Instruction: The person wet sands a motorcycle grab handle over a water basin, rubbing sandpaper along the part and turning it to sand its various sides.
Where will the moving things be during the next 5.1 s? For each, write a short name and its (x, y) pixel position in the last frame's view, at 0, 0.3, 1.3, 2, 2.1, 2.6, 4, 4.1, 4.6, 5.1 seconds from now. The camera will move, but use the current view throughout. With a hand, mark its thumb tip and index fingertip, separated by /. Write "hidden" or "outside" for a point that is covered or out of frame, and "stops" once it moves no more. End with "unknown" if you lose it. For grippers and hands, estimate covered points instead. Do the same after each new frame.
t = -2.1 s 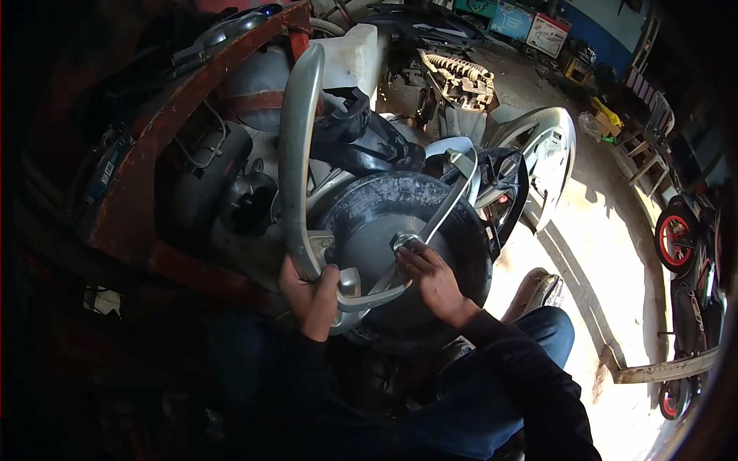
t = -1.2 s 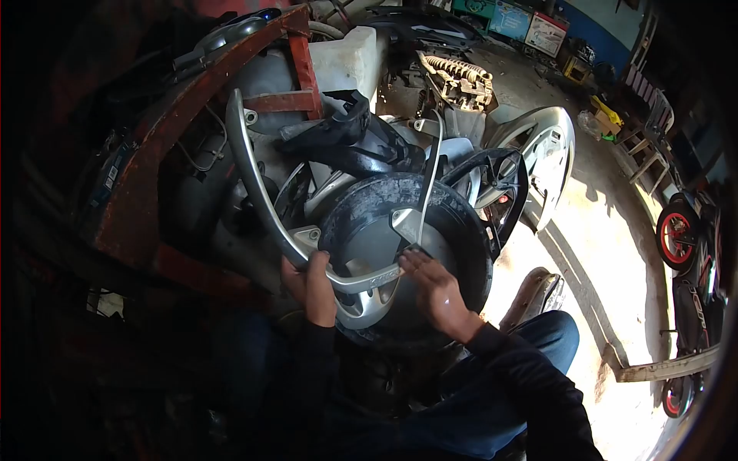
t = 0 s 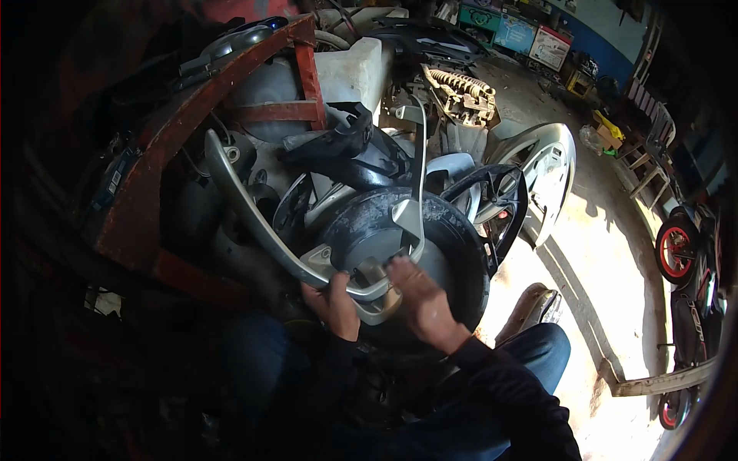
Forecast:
silver motorcycle grab handle: (355, 290) (356, 294) (358, 286) (355, 285) (357, 286) (353, 285) (378, 278) (381, 278) (395, 269) (397, 269)
small dark piece of sandpaper: (397, 259) (417, 240) (395, 259) (377, 272) (395, 251) (397, 249) (424, 255) (424, 254) (424, 250) (426, 244)
left hand: (340, 274)/(321, 258) (339, 277)/(319, 259) (351, 270)/(327, 258) (351, 268)/(326, 256) (350, 271)/(327, 259) (345, 267)/(323, 253) (334, 275)/(347, 248) (305, 260)/(346, 242) (353, 310)/(379, 292) (365, 305)/(384, 301)
right hand: (410, 290)/(398, 263) (429, 270)/(415, 243) (401, 290)/(395, 262) (398, 297)/(380, 273) (408, 280)/(392, 254) (407, 283)/(387, 256) (422, 275)/(417, 264) (424, 274)/(418, 262) (424, 269)/(418, 255) (426, 262)/(419, 248)

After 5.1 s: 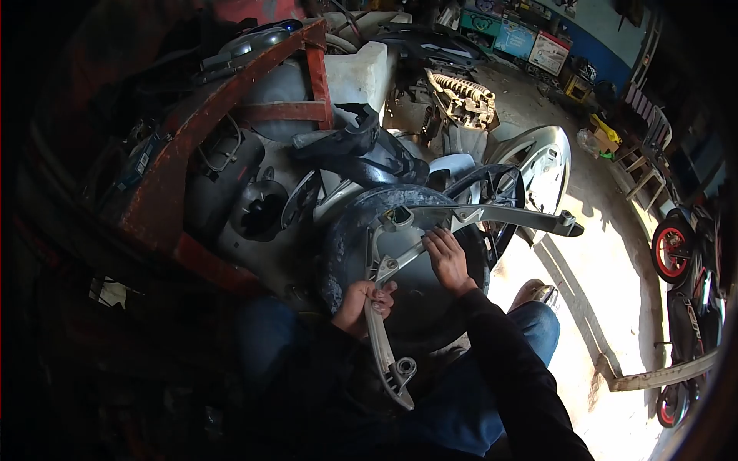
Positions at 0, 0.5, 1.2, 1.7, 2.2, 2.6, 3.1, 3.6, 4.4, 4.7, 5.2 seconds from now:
silver motorcycle grab handle: (406, 256) (421, 227) (414, 227) (411, 226) (412, 224) (408, 224) (410, 221) (399, 216) (423, 217) stops
small dark piece of sandpaper: (431, 234) (400, 242) (438, 209) (419, 219) (425, 214) (434, 206) (421, 211) (431, 201) (399, 225) stops
left hand: (378, 286)/(395, 284) (381, 263)/(393, 280) (378, 260)/(388, 275) (372, 259)/(382, 277) (372, 257)/(380, 274) (370, 256)/(379, 269) (371, 252)/(380, 268) (365, 250)/(373, 267) (391, 261)/(395, 278) (390, 263)/(390, 275) (387, 265)/(385, 278)
right hand: (431, 251)/(425, 238) (409, 267)/(393, 246) (440, 242)/(424, 219) (428, 243)/(412, 221) (430, 238)/(419, 219) (446, 229)/(430, 212) (434, 230)/(421, 216) (441, 226)/(427, 207) (410, 248)/(396, 228) (416, 245)/(403, 227) (410, 243)/(397, 230)

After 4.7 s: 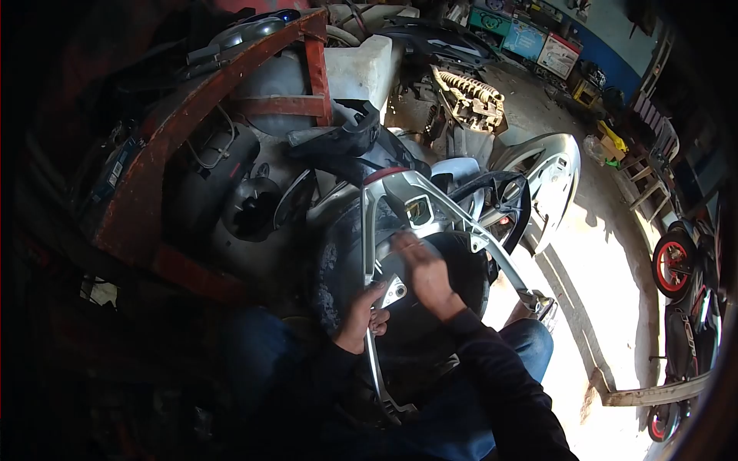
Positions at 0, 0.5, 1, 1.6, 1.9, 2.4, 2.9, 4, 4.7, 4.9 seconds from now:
silver motorcycle grab handle: (423, 230) (421, 232) (420, 229) (421, 228) (413, 232) (413, 224) (406, 224) (413, 240) (402, 243) (402, 244)
small dark piece of sandpaper: (400, 239) (395, 236) (398, 235) (396, 234) (380, 240) (390, 234) (386, 241) (405, 242) (424, 226) (426, 225)
left hand: (382, 283)/(382, 295) (379, 286)/(376, 299) (377, 284)/(377, 295) (379, 286)/(377, 298) (376, 285)/(376, 296) (363, 271)/(377, 283) (353, 269)/(366, 288) (367, 273)/(380, 285) (363, 276)/(375, 288) (362, 275)/(373, 288)
right hand: (413, 261)/(399, 241) (406, 260)/(392, 245) (411, 257)/(396, 238) (405, 255)/(390, 235) (394, 267)/(374, 245) (399, 264)/(384, 238) (391, 271)/(378, 246) (403, 272)/(392, 248) (428, 253)/(416, 227) (431, 253)/(420, 226)

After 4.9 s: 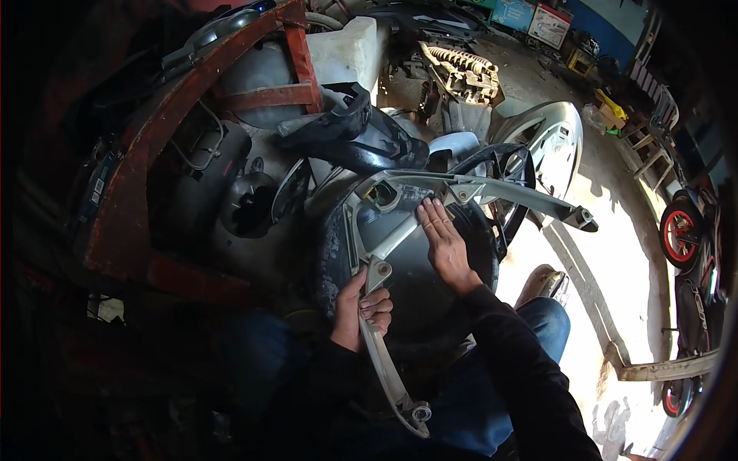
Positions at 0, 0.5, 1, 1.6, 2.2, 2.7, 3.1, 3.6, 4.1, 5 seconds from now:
small dark piece of sandpaper: (428, 205) (425, 200) (428, 205) (415, 216) (430, 212) (415, 222) (427, 237) (406, 269) (424, 244) (416, 252)
left hand: (364, 265)/(377, 278) (365, 269)/(375, 287) (365, 266)/(374, 285) (361, 260)/(370, 282) (362, 262)/(372, 283) (357, 261)/(365, 282) (353, 262)/(365, 283) (351, 257)/(364, 277) (358, 257)/(371, 277) (360, 266)/(372, 287)
right hand: (436, 234)/(421, 207) (429, 227)/(417, 201) (437, 236)/(420, 210) (427, 245)/(410, 220) (436, 241)/(422, 214) (426, 252)/(408, 228) (431, 235)/(420, 204) (411, 273)/(388, 243) (430, 242)/(422, 205) (426, 251)/(408, 215)

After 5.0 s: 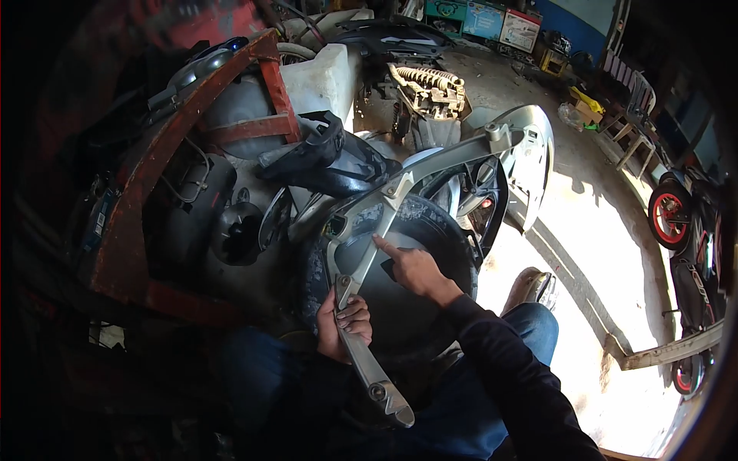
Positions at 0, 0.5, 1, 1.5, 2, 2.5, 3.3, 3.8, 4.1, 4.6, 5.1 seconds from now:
silver motorcycle grab handle: (374, 242) (377, 240) (374, 225) (378, 233) (379, 208) (394, 201) (399, 210) (407, 223) (398, 223) (396, 219) (370, 236)
small dark piece of sandpaper: (389, 267) (405, 250) (404, 266) (358, 250) hidden hidden hidden hidden hidden hidden (407, 252)
left hand: (334, 283)/(346, 301) (330, 277)/(340, 300) (328, 267)/(337, 289) (337, 282)/(346, 299) (359, 286)/(360, 289) (378, 288)/(368, 265) (378, 283)/(366, 270) (379, 286)/(360, 280) (382, 284)/(369, 269) (417, 303)/(392, 279) (344, 257)/(317, 210)
right hand: (398, 266)/(377, 233) (408, 249)/(392, 211) (412, 269)/(400, 230) (377, 273)/(354, 252) (372, 243)/(345, 227) (396, 231)/(383, 197) (387, 227)/(378, 207) (393, 240)/(398, 202) (383, 246)/(379, 212) (397, 252)/(392, 232) (419, 258)/(400, 247)

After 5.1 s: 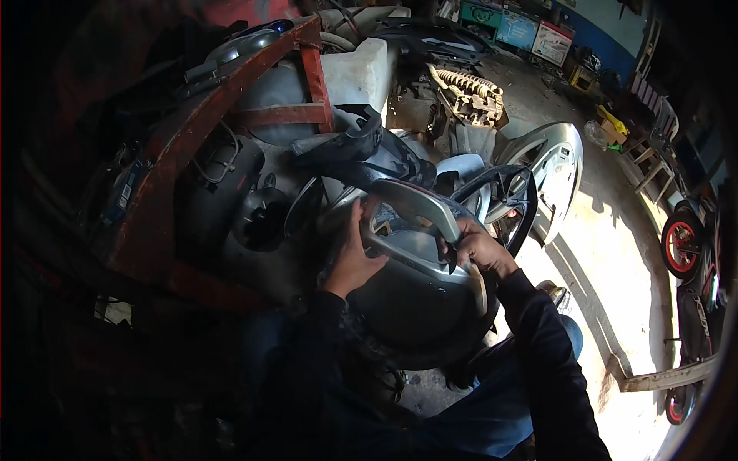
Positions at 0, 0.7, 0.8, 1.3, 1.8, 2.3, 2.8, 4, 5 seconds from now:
silver motorcycle grab handle: (415, 236) (415, 228) (415, 226) (425, 222) (418, 210) (421, 214) (418, 221) stops
small dark piece of sandpaper: (451, 256) (458, 184) (471, 198) (403, 248) (416, 234) (422, 234) (450, 210) (449, 212) (440, 219)
left hand: (385, 255)/(363, 204) (401, 264)/(360, 221) (404, 262)/(360, 219) (402, 263)/(368, 206) (405, 257)/(377, 211) (407, 259)/(381, 215) (404, 265)/(378, 221) (411, 257)/(383, 213) (417, 263)/(394, 212)
right hand: (463, 262)/(444, 250) (477, 202)/(467, 178) (485, 214)/(476, 195) (414, 287)/(400, 260) (429, 260)/(413, 239) (431, 258)/(420, 238) (460, 225)/(449, 208) (447, 236)/(440, 216) (448, 244)/(436, 222)

